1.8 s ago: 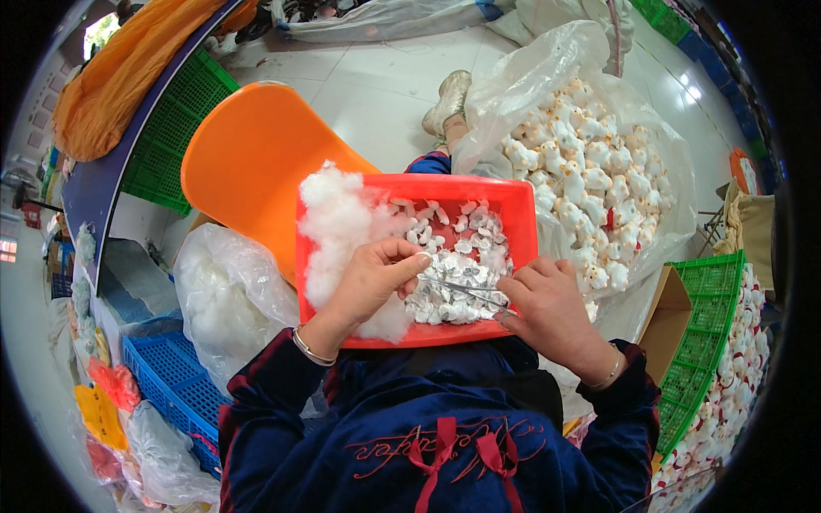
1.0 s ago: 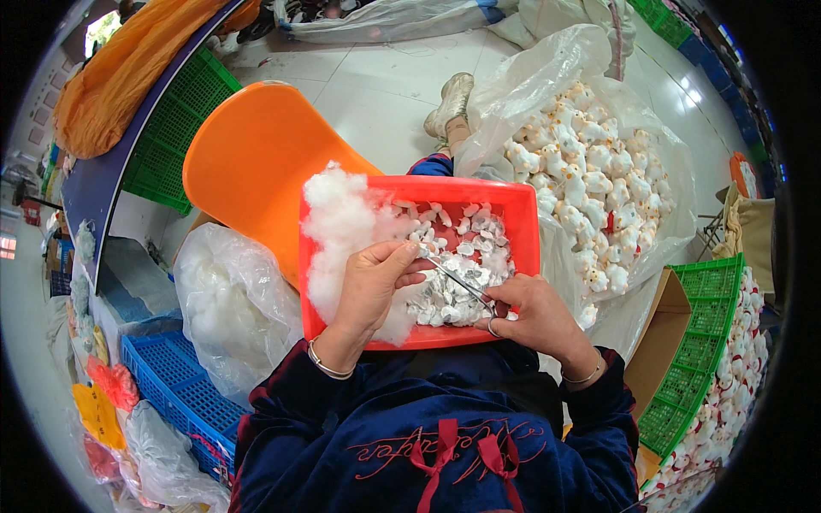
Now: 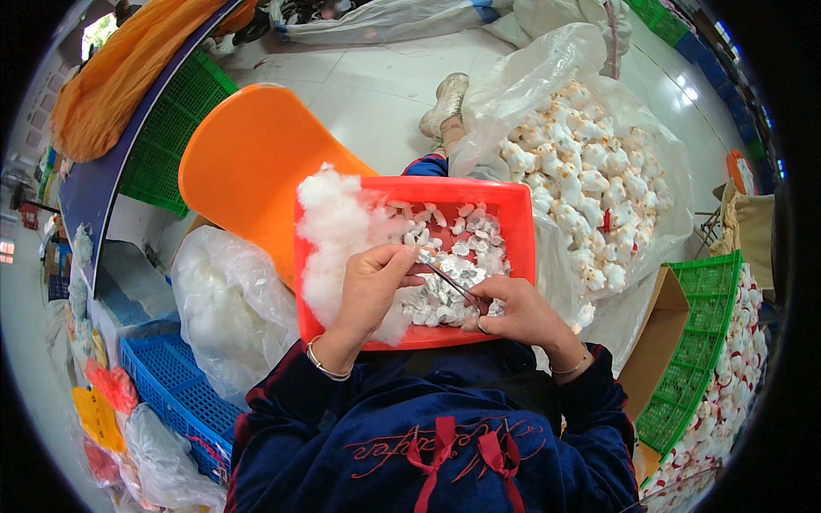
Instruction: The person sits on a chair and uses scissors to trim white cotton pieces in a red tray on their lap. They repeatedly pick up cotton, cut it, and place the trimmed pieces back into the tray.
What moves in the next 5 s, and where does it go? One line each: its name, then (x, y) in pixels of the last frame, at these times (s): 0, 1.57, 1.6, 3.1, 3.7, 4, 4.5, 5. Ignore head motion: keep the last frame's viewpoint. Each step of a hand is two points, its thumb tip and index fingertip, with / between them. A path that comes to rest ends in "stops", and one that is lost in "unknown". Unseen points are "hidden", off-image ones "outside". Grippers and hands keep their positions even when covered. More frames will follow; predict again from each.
metal scissors: (458, 286) (468, 314) (471, 313) (455, 290) (454, 285) (458, 289) (469, 315) (490, 303)
small white fabric piece: (417, 255) (417, 291) (418, 289) (426, 252) (421, 252) (421, 261) (428, 290) (454, 276)
left hand: (412, 248)/(423, 251) (424, 307)/(430, 298) (425, 308)/(433, 299) (415, 250)/(422, 247) (417, 253)/(418, 248) (416, 254)/(414, 251) (428, 299)/(431, 295) (448, 298)/(470, 259)
right hand: (468, 329)/(471, 302) (489, 352)/(485, 333) (491, 352)/(486, 333) (458, 337)/(461, 312) (456, 330)/(463, 304) (468, 330)/(470, 306) (482, 353)/(479, 334) (503, 344)/(499, 326)

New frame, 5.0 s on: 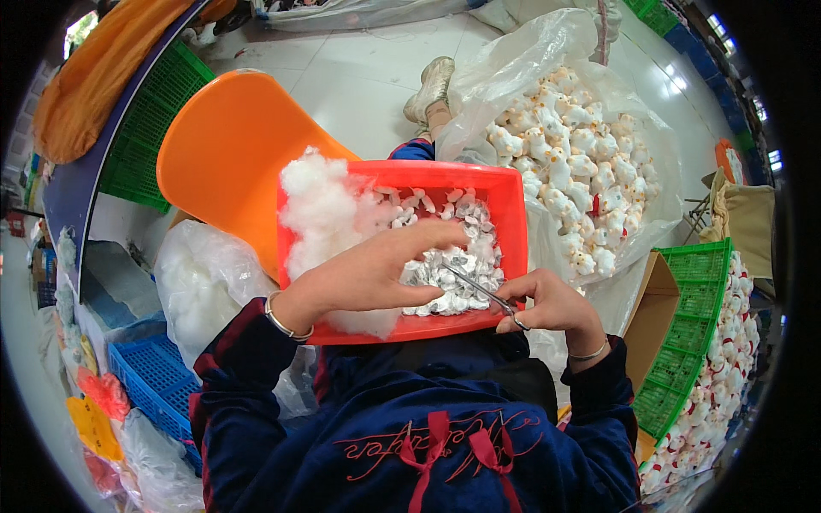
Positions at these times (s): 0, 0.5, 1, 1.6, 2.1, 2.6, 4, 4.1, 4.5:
metal scissors: (482, 290) (479, 297) (484, 289) (482, 279) (453, 270) (458, 267) (440, 262) stops
small white fabric piece: (445, 263) (432, 270) (430, 270) (432, 261) (418, 222) (420, 222) (412, 222) (410, 223) (403, 232)
left hand: (440, 287)/(462, 246) (424, 278)/(429, 271) (427, 263)/(433, 266) (424, 271)/(419, 263) (410, 229)/(410, 220) (410, 230)/(413, 216) (411, 235)/(408, 239) (411, 237)/(408, 242) (402, 239)/(406, 231)
right hand: (498, 332)/(493, 314) (496, 337)/(490, 320) (509, 324)/(508, 297) (517, 309)/(516, 290) (455, 310)/(468, 311) (457, 311)/(466, 302) (449, 313)/(454, 288) stops

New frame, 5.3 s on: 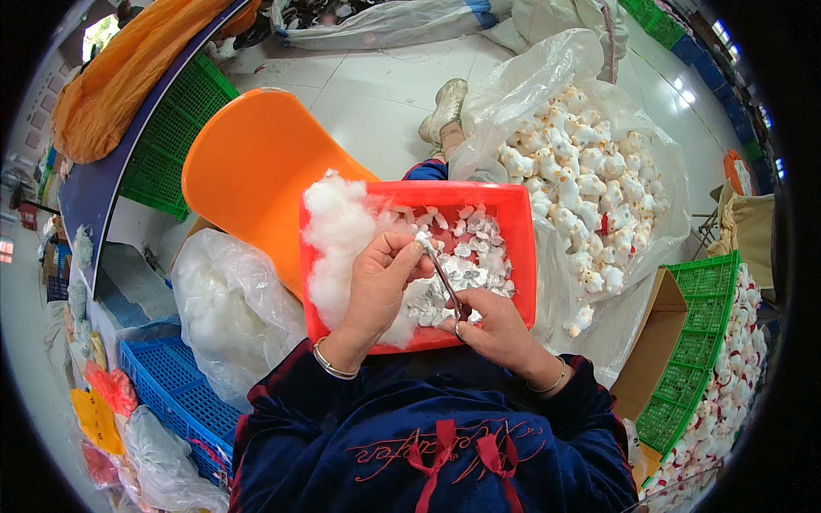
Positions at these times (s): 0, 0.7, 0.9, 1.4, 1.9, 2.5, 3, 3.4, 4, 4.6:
metal scissors: (448, 283) (444, 281) (444, 283) (450, 278) (448, 280) (470, 270) (472, 194) (433, 218) (499, 249) (451, 288)
small white fabric piece: (422, 239) (414, 241) (407, 236) (425, 237) (419, 246) (360, 254) (333, 241) hidden hidden (395, 210)
large wad of white cotton: (344, 250) (344, 250) (344, 250) (344, 250) (344, 250) (344, 250) (344, 250) (370, 274) (377, 275) (368, 266)
left hand: (413, 246)/(418, 241) (410, 243)/(419, 244) (404, 240)/(414, 238) (426, 252)/(428, 246) (415, 248)/(421, 244) (352, 249)/(355, 255) (334, 247)/(335, 242) (389, 267)/(386, 265) (389, 278)/(389, 273) (376, 206)/(390, 208)
right hand: (444, 328)/(452, 308) (447, 326)/(456, 307) (446, 329)/(453, 311) (445, 325)/(451, 309) (455, 322)/(463, 300) (476, 316)/(477, 279) (493, 251)/(495, 209) (465, 258)/(466, 217) (502, 284)/(498, 252) (484, 321)/(481, 286)

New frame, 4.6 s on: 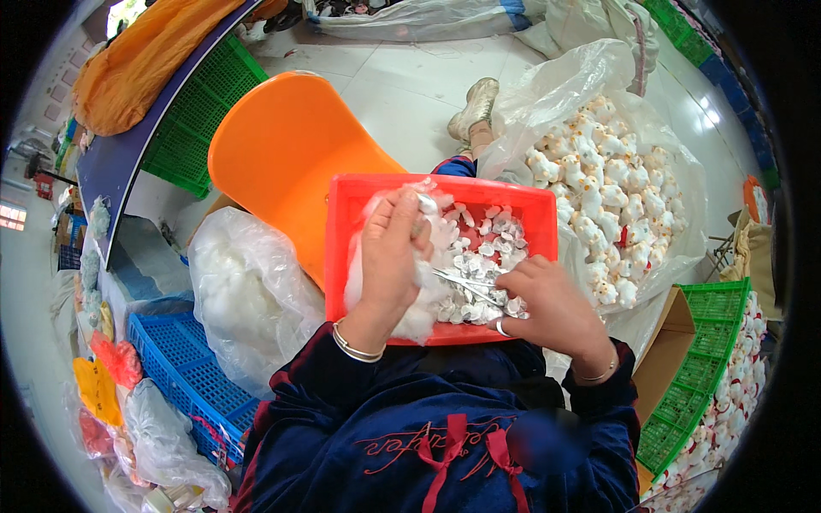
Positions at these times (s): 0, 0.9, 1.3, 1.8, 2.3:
metal scissors: (472, 286) (505, 266) (498, 277) (481, 280) (512, 261)
small white fabric piece: (426, 204) (447, 228) (444, 213) (455, 218) (459, 230)
left hand: (407, 198)/(420, 201) (447, 232)/(449, 226) (436, 211)/(447, 207) (444, 212)/(454, 206) (456, 235)/(461, 225)
right hand: (502, 322)/(502, 287) (524, 305)/(529, 279) (515, 316)/(518, 287) (513, 316)/(506, 281) (533, 299)/(536, 272)

